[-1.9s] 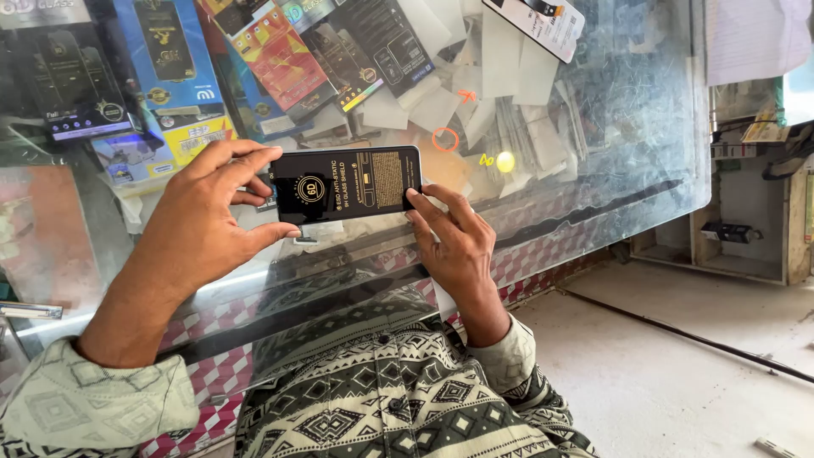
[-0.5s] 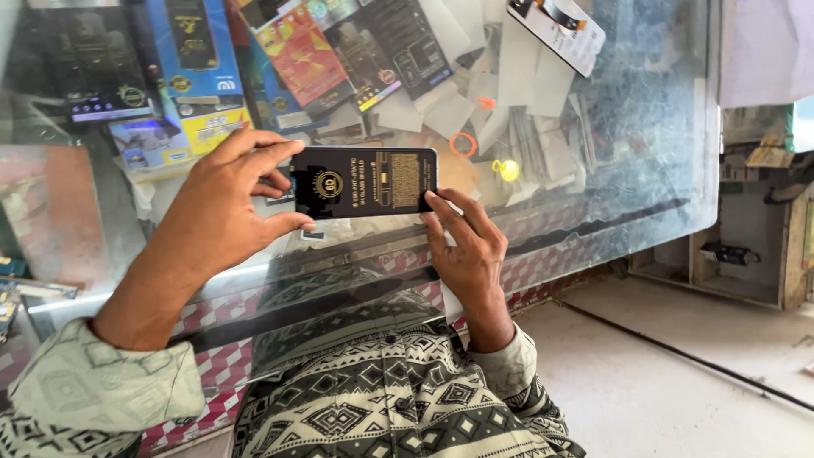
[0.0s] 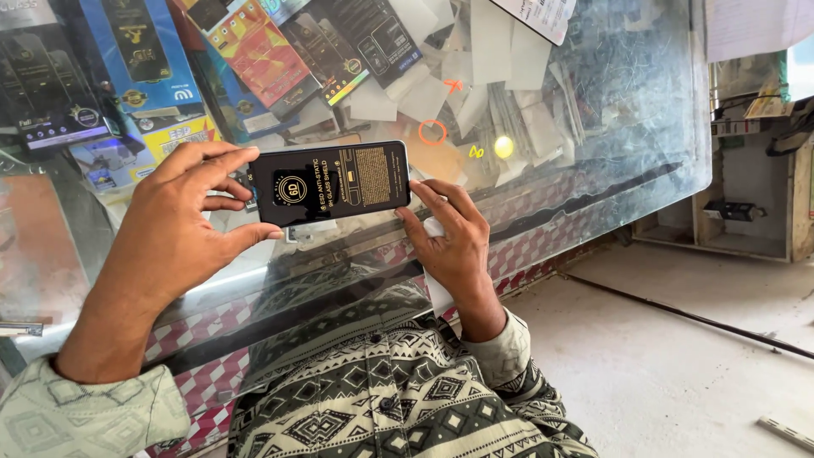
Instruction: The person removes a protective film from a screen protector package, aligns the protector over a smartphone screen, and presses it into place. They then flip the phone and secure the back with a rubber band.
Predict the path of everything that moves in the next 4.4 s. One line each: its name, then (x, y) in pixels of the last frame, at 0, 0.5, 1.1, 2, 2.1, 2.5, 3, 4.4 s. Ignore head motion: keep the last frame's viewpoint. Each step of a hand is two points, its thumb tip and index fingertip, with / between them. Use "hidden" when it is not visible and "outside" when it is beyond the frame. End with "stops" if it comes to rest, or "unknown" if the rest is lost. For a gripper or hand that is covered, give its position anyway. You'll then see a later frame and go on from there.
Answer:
black 6D screen protector backing card: (329, 183) (331, 184) (329, 195) (327, 179) (327, 179) (323, 181) (280, 193) (506, 207)
smartphone: (332, 183) (332, 183) (332, 183) (332, 183) (332, 183) (323, 182) (281, 192) (323, 227)
white paper sheet: (438, 277) (438, 277) (438, 277) (438, 277) (438, 277) (465, 264) (361, 229) (377, 286)
left hand: (278, 233)/(259, 150) (278, 233)/(259, 153) (278, 250)/(257, 164) (270, 236)/(241, 136) (287, 239)/(255, 134) (323, 231)/(321, 165) (289, 244)/(266, 173) (317, 268)/(299, 182)
right hand: (400, 209)/(414, 180) (402, 211)/(414, 181) (400, 220)/(414, 191) (477, 212)/(485, 164) (485, 215)/(496, 174) (457, 243)/(456, 227) (341, 265)/(291, 251) (551, 215)/(554, 202)

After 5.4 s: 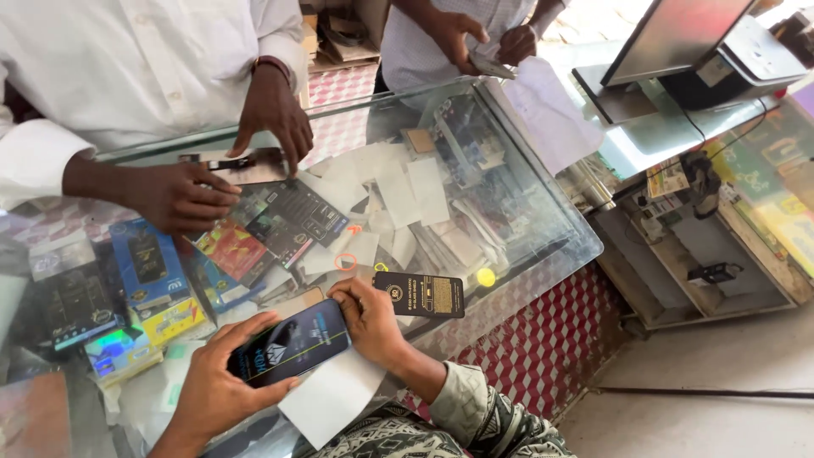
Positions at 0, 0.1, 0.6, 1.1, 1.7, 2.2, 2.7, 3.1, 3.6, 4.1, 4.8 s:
smartphone: (290, 345) (274, 339) (245, 322) (152, 334) (206, 323) (254, 321) (259, 319) (274, 284) (280, 241) (304, 263) (332, 325)
white paper sheet: (333, 393) (333, 393) (291, 373) (255, 354) (299, 338) (346, 369) stops
clear film with blue HD+ print: (290, 345) (274, 339) (245, 322) (228, 323) (204, 324) (252, 321) (257, 320) (272, 285) (277, 243) (302, 265) (326, 327)
left hand: (292, 382)/(273, 315) (283, 376)/(261, 315) (254, 361)/(237, 305) (150, 347)/(155, 305) (228, 359)/(161, 302) (264, 362)/(216, 304) (264, 375)/(229, 295) (213, 373)/(181, 312) (297, 457)/(286, 377) (296, 412)/(278, 380) (266, 372)/(260, 342)
right hand: (339, 292)/(334, 293) (345, 295)/(340, 291) (309, 392)/(294, 381) (268, 385)/(252, 373) (275, 337)/(265, 315) (306, 304)/(304, 289) (284, 302)/(283, 285) (323, 265)/(312, 261) (332, 248)/(324, 237) (353, 265)/(344, 246) (368, 303)/(365, 269)

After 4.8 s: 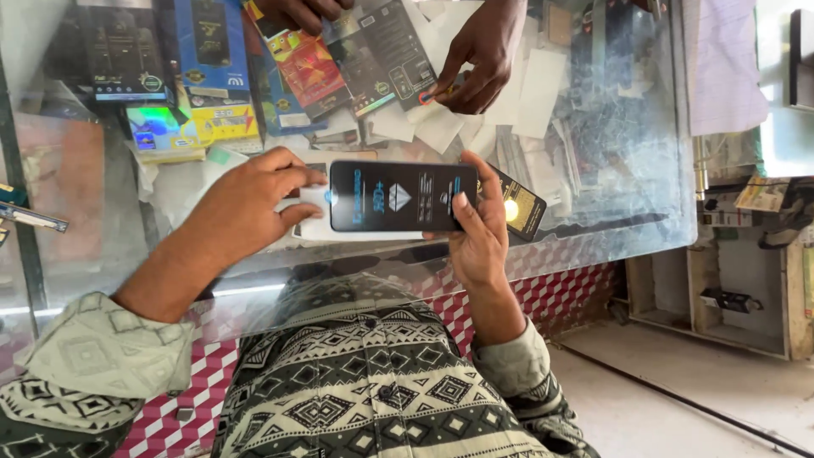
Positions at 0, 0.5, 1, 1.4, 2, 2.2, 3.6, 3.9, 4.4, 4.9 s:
smartphone: (403, 197) (384, 201) (370, 196) (380, 194) (407, 182) (405, 187) (378, 204) stops
clear film with blue HD+ print: (401, 197) (383, 202) (368, 199) (375, 200) (389, 190) (387, 195) (374, 210) (371, 210) (405, 267) (118, 230)
left hand: (321, 215)/(323, 182) (332, 249)/(336, 161) (326, 241)/(329, 156) (334, 239)/(335, 159) (358, 227)/(362, 148) (361, 228)/(362, 149) (319, 215)/(297, 217) (322, 212)/(297, 214) (371, 316)/(357, 309) (69, 240)/(72, 248)
right hand: (461, 192)/(467, 152) (437, 198)/(440, 161) (426, 236)/(445, 179) (362, 285)/(372, 229) (355, 303)/(408, 214) (409, 270)/(466, 204) (417, 244)/(433, 172) (397, 248)/(404, 169) (397, 241)/(422, 138) (485, 243)/(525, 171)

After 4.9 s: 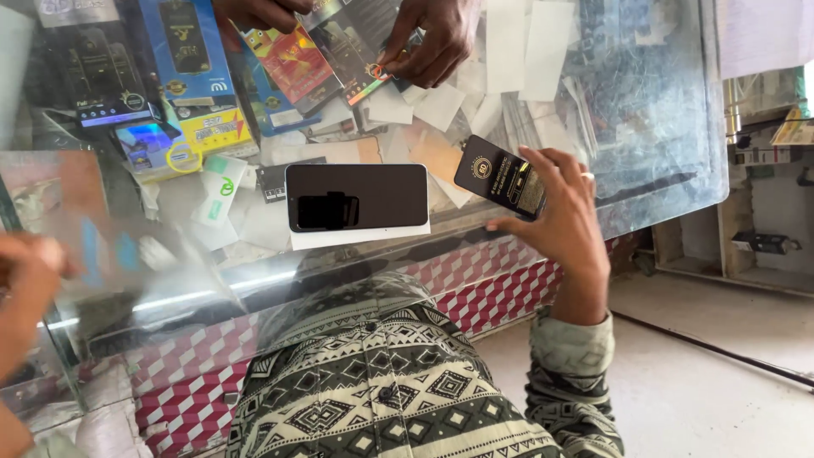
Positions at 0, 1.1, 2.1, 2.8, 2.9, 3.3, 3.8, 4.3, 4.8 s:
black 6D screen protector backing card: (502, 178) (439, 308) (270, 85) (225, 78) (202, 71) (125, 68) (238, 120) (274, 144) (312, 154)
clear film with blue HD+ print: (121, 252) (222, 308) (222, 308) (222, 308) (236, 314) (532, 67) (528, 54) (531, 80) (531, 80)
left hand: (70, 271)/(75, 277) (341, 266)/(317, 168) (223, 136)/(169, 64) (148, 141)/(95, 85) (114, 138)/(51, 85) (50, 138)/outside (159, 152)/(136, 96) (197, 155)/(199, 109) (230, 166)/(238, 119)
right hand: (487, 231)/(525, 150) (466, 336)/(455, 268) (414, 230)/(469, 201) (250, 379)/(223, 308) (237, 350)/(208, 322) (529, 105)/(533, 83) (524, 89)/(526, 64) (539, 97)/(536, 77) (421, 175)/(438, 107)

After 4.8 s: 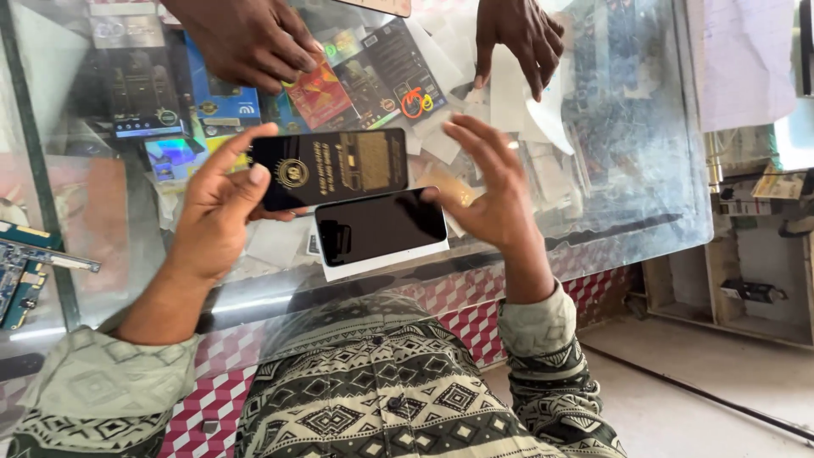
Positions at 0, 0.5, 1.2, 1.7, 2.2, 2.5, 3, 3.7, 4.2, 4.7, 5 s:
black 6D screen protector backing card: (328, 168) (271, 120) (277, 133) (280, 141) (279, 141) (372, 200) (393, 223) (419, 205) (485, 189) (426, 203) (397, 207)
smartphone: (380, 226) (379, 224) (370, 235) (368, 239) (401, 217) stops
left hand: (262, 170)/(271, 129) (198, 139)/(198, 98) (207, 147)/(209, 108) (206, 154)/(209, 112) (207, 153)/(209, 111) (310, 197)/(322, 146) (325, 233)/(332, 202) (359, 281)/(337, 198) (349, 273)/(327, 201) stops
right hand: (432, 190)/(451, 129) (416, 267)/(408, 177) (383, 282)/(365, 197) (362, 278)/(336, 209) (382, 258)/(383, 180) (426, 219)/(443, 151) (401, 270)/(398, 226) (424, 250)/(422, 205) (477, 229)/(481, 187) (432, 243)/(429, 200) (409, 253)/(401, 210)

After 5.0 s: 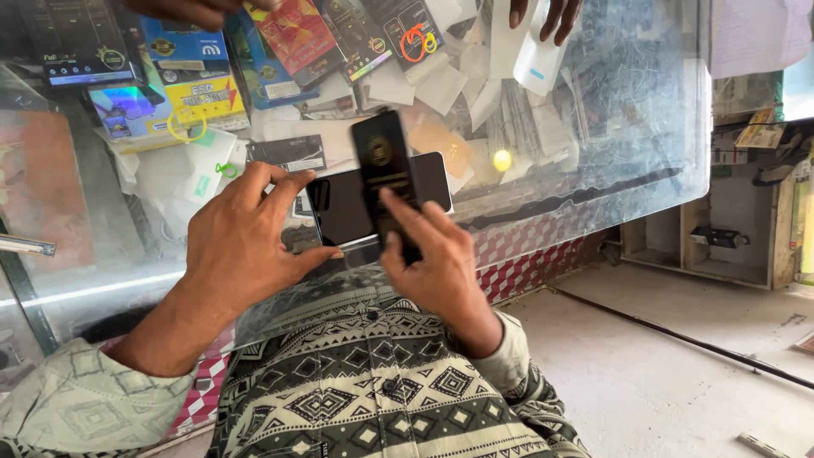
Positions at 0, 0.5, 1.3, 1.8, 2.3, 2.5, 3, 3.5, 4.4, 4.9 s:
black 6D screen protector backing card: (388, 184) (519, 178) (459, 253) (487, 159) (526, 180) (495, 182) (592, 197) (451, 325) (195, 150) (157, 165)
left hand: (337, 259)/(310, 177) (333, 266)/(309, 177) (339, 257)/(327, 160) (367, 247)/(351, 163) (368, 245)/(354, 160) (368, 243)/(355, 157) (367, 241)/(353, 155) (333, 247)/(319, 162) (77, 190)/(104, 189) (30, 214)/(77, 212)
right hand: (402, 235)/(392, 188) (508, 226)/(514, 195) (469, 286)/(460, 276) (442, 194)/(453, 187) (461, 189)/(468, 186) (440, 194)/(451, 185) (527, 194)/(530, 191) (479, 366)/(462, 339) (417, 164)/(416, 148) (432, 217)/(441, 210)

